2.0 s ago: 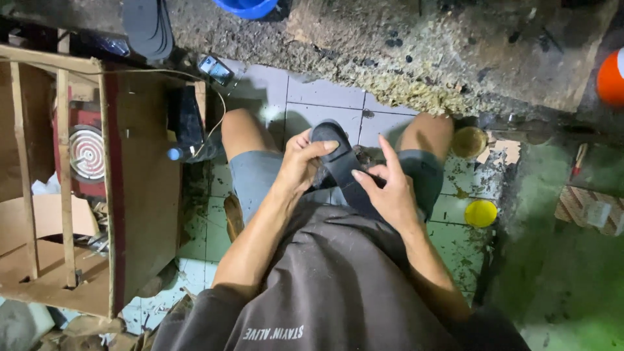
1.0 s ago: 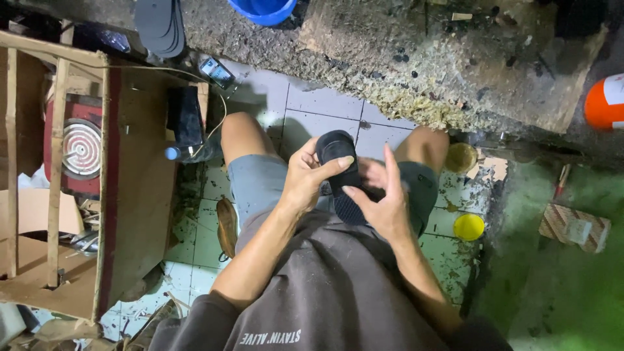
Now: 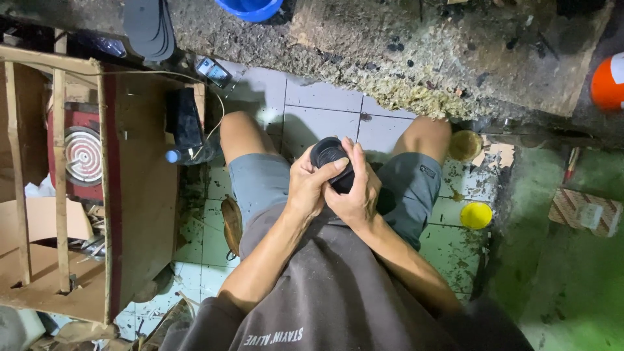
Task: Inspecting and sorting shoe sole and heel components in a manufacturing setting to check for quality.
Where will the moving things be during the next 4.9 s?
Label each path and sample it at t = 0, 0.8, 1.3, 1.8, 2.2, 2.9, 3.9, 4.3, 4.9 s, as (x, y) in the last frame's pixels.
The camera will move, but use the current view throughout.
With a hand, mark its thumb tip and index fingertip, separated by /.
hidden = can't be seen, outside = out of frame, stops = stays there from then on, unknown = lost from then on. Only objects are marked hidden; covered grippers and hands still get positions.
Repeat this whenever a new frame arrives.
black shoe sole with attached heel: (337, 171) (340, 166) (519, 53) outside outside outside outside outside hidden
black heel block with pale green inside: hidden hidden hidden hidden hidden hidden (277, 159) (264, 180) (230, 145)
left hand: (346, 161)/(335, 147) (335, 147)/(325, 130) (367, 179)/(383, 129) (358, 172)/(360, 162) (330, 165)/(331, 161) (327, 160)/(328, 158) (263, 163)/(278, 138) (265, 193)/(270, 166) (257, 156)/(211, 138)
right hand: (335, 166)/(358, 140) (330, 190)/(366, 150) unknown

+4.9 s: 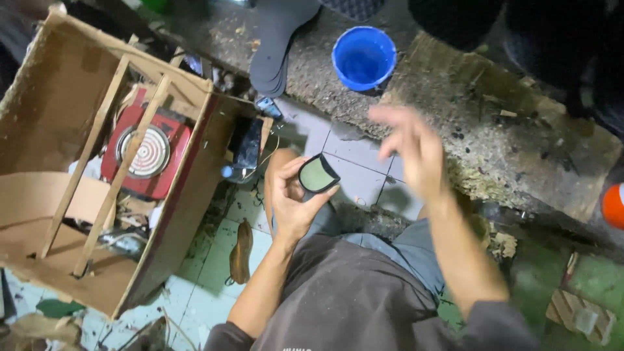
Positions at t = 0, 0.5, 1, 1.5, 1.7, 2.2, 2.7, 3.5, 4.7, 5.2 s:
black heel block with pale green inside: (318, 175) (349, 186) (351, 188) (348, 198) (339, 182) (310, 187) (326, 182) (340, 187) (358, 201) (413, 206)
left hand: (338, 191)/(304, 166) (361, 211)/(335, 176) (361, 214)/(339, 175) (348, 220)/(346, 183) (338, 202)/(339, 166) (292, 158)/(323, 169) (303, 157)/(332, 158) (331, 161)/(343, 166) (360, 158)/(372, 189) (303, 87)/(293, 74)
right hand: (402, 127)/(383, 106) (341, 211)/(354, 164) (344, 220)/(344, 179) (374, 227)/(334, 201) (410, 167)/(366, 144) (384, 51)/(367, 76) (331, 207)/(333, 162) (361, 252)/(333, 209) (371, 228)/(403, 173) (394, 222)/(438, 165)

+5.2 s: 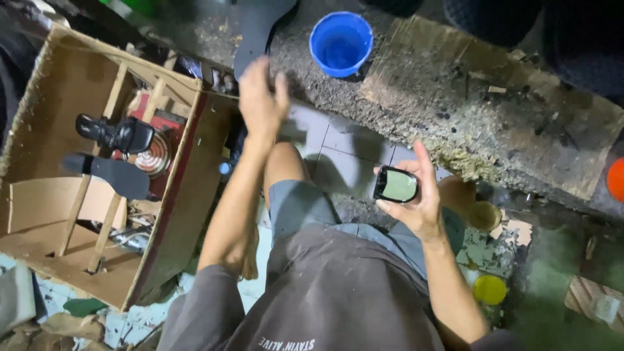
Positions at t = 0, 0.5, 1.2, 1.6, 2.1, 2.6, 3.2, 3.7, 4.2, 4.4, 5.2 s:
black heel block with pale green inside: (397, 185) (386, 192) (430, 196) (409, 210) (405, 203) (396, 200) (394, 200) (390, 196) (393, 177) (394, 173) (382, 179)
flat black shoe sole: (261, 27) (265, 42) (412, 217) (412, 205) (413, 205) (406, 205) (403, 206) (399, 205) (404, 211) (404, 208) (389, 202)
left hand: (284, 77)/(273, 64) (264, 101)/(264, 80) (389, 177)/(396, 175) (400, 206)/(396, 176) (404, 206)/(400, 181) (396, 200)/(393, 184) (401, 203)/(396, 194) (395, 201)/(390, 195) (385, 164)/(394, 166) (366, 145)/(395, 166) (389, 194)/(383, 173)
right hand: (378, 202)/(420, 143) (374, 207)/(412, 158) (419, 210)/(471, 182) (400, 211)/(446, 200) (405, 206)/(439, 195) (390, 206)/(428, 191) (392, 209)/(422, 196) (386, 209)/(417, 193) (404, 212)/(422, 188) (408, 207)/(428, 182) (398, 208)/(414, 183)

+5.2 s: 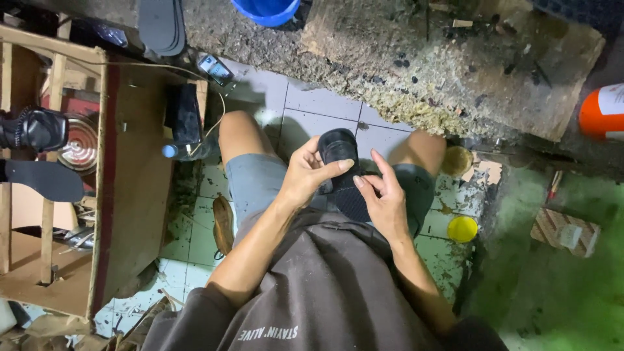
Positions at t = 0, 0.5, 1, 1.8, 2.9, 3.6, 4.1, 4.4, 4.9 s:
black heel block with pale green inside: (338, 148) (294, 133) hidden hidden hidden hidden hidden hidden hidden
flat black shoe sole: (345, 176) (307, 178) outside outside hidden hidden hidden hidden hidden
black heel block with pale green inside: hidden hidden hidden hidden hidden (279, 157) (242, 168) (247, 141) (273, 146)
left hand: (348, 165)/(340, 141) (303, 165)/(297, 122) outside outside (348, 214)/(340, 217) (275, 171)/(283, 153) (250, 179)/(248, 157) (265, 160)/(229, 134) (290, 171)/(253, 141)
right hand: (359, 177)/(374, 148) (351, 174)/(363, 143) (367, 174)/(379, 146) (376, 181)/(385, 157) outside (305, 77)/(291, 31) outside (316, 26)/(309, 75) (266, 180)/(266, 123)

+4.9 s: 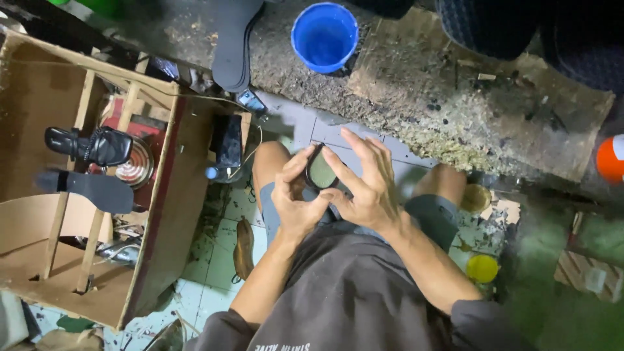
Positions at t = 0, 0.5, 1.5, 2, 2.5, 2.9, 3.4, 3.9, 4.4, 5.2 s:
black heel block with pale green inside: (323, 169) (329, 170) (321, 170) (330, 184) (323, 182) (335, 190) (379, 177) (381, 188) (417, 190) (412, 198)
flat black shoe sole: hidden hidden hidden hidden hidden hidden (233, 21) (236, 39) (349, 170) (390, 204)
left hand: (337, 191)/(305, 163) (339, 193)/(312, 155) (305, 153)/(337, 166) (320, 160)/(336, 187) (309, 159)/(330, 163) (324, 153)/(346, 175) (224, 99)/(230, 56) (234, 100)/(242, 81) (321, 158)/(319, 146) (368, 171)/(372, 166)
right hand: (318, 197)/(322, 148) (331, 205)/(316, 165) (365, 209)/(330, 176) (339, 235)/(319, 194) (357, 215)/(341, 164) (335, 216)/(364, 149) (367, 196)/(407, 141) (372, 207)/(405, 157) (400, 206)/(448, 163) (396, 212)/(451, 182)

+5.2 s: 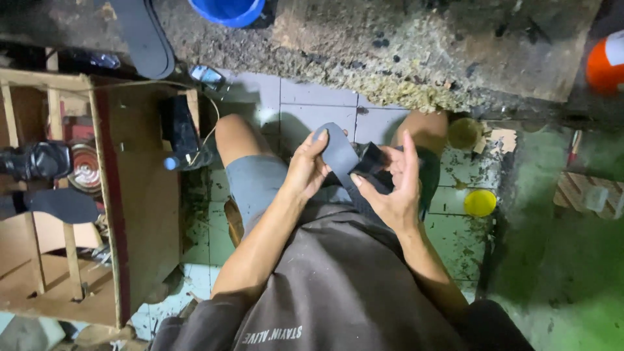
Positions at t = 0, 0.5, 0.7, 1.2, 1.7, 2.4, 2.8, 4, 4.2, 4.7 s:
black heel block with pale green inside: (370, 158) (346, 165) (343, 164) (338, 161) (332, 158) (332, 158) (327, 148) (288, 126) (238, 116) hidden
flat black shoe sole: (348, 168) (342, 166) (344, 168) (342, 168) (335, 167) (336, 167) (342, 178) (304, 173) (253, 179) hidden
left hand: (327, 133)/(332, 126) (344, 168)/(332, 132) (345, 167)/(336, 136) (339, 160)/(334, 140) (340, 159)/(334, 153) (340, 159)/(334, 154) (333, 152)/(328, 143) (302, 171)/(292, 138) (257, 177)/(249, 139) unknown
right hand: (355, 176)/(409, 132) (338, 169)/(372, 145) (342, 168)/(370, 145) (334, 168)/(362, 142) (332, 168)/(356, 145) (334, 168)/(353, 145) (350, 171)/(371, 137) (326, 163)/(341, 115) (324, 169)/(337, 124) (344, 174)/(356, 140)

